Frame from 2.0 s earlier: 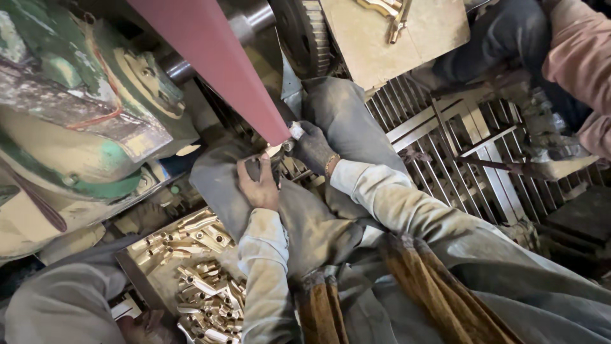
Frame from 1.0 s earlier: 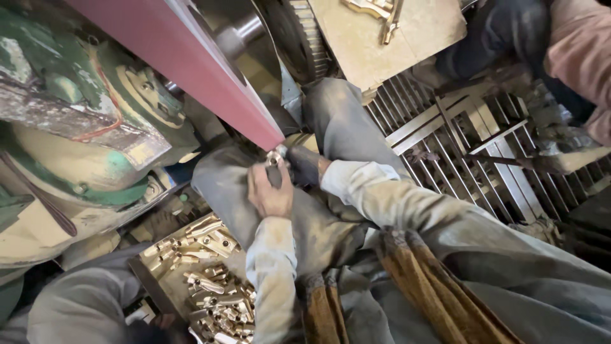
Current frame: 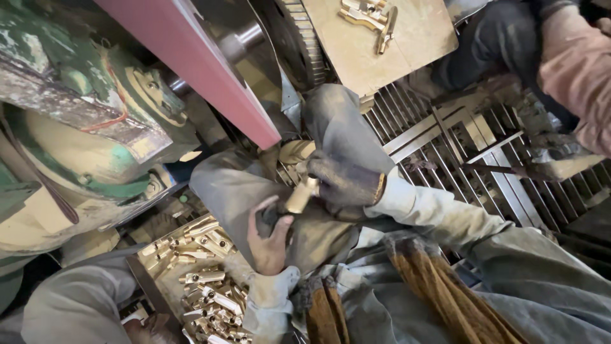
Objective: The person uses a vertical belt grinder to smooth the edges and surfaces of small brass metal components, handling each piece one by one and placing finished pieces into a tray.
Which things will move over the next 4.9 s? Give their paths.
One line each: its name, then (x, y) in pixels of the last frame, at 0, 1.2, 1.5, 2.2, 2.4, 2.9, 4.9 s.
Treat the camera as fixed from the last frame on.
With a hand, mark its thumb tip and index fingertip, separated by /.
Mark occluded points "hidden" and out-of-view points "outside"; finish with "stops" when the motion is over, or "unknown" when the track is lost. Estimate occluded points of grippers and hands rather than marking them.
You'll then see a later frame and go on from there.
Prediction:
brass faucet body: (302, 195) (287, 141) (290, 142) (282, 186) (266, 177) (266, 154) (363, 34)
left hand: (286, 213)/(276, 200) (261, 150)/(266, 147) (264, 149)/(272, 150) (267, 201)/(261, 191) (254, 192)/(245, 185) (253, 162)/(247, 163) (223, 246)/(222, 255)
right hand: (307, 191)/(295, 174) (296, 144)/(292, 135) (295, 143)/(294, 133) (309, 182)/(299, 168) (286, 172)/(276, 163) (278, 147)/(272, 145) (371, 52)/(375, 57)

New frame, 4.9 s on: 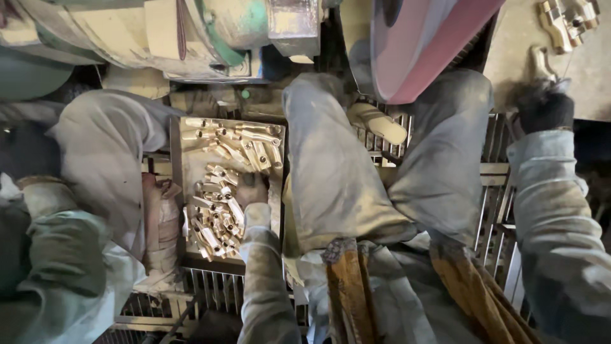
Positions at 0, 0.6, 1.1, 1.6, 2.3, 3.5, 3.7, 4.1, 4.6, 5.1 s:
brass faucet body: (541, 66) (556, 77) stops
brass faucet body: hidden hidden (352, 188) (392, 196) (404, 128) (392, 123) (393, 126) (383, 124) (391, 127) (390, 128)
left hand: (260, 170)/(253, 177) (252, 179)/(257, 176) (345, 225)/(345, 217) (366, 206)/(362, 179) (380, 134)/(382, 122) (376, 123)/(373, 115) (371, 130)/(369, 119) (371, 123)/(369, 115) (368, 131)/(364, 122) (371, 132)/(370, 130)
right hand: (529, 89)/(527, 95) (507, 129)/(508, 127) (362, 218)/(346, 192) (406, 211)/(406, 190) (421, 137)/(420, 125) (416, 127)/(407, 115) (414, 133)/(412, 116) (399, 127)/(393, 119) (412, 129)/(415, 118) (414, 138)/(406, 131)

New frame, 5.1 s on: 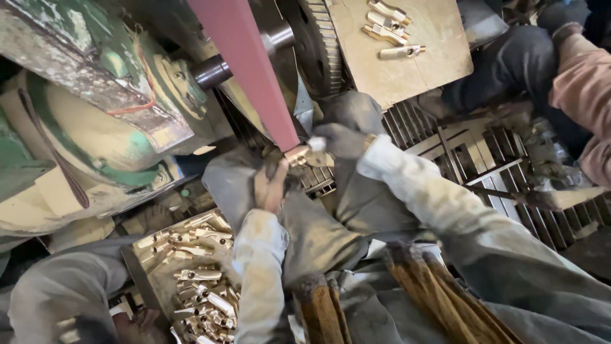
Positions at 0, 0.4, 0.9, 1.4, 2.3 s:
brass faucet body: (298, 154) (323, 182) (303, 146) (300, 145) (330, 185)
left hand: (283, 166)/(284, 164) (302, 193)/(298, 187) (293, 158)/(290, 152) (290, 156)/(288, 150) (304, 201)/(298, 188)
right hand: (321, 152)/(312, 150) (336, 182)/(325, 170) (314, 142)/(308, 134) (310, 138)/(305, 133) (350, 185)/(340, 166)

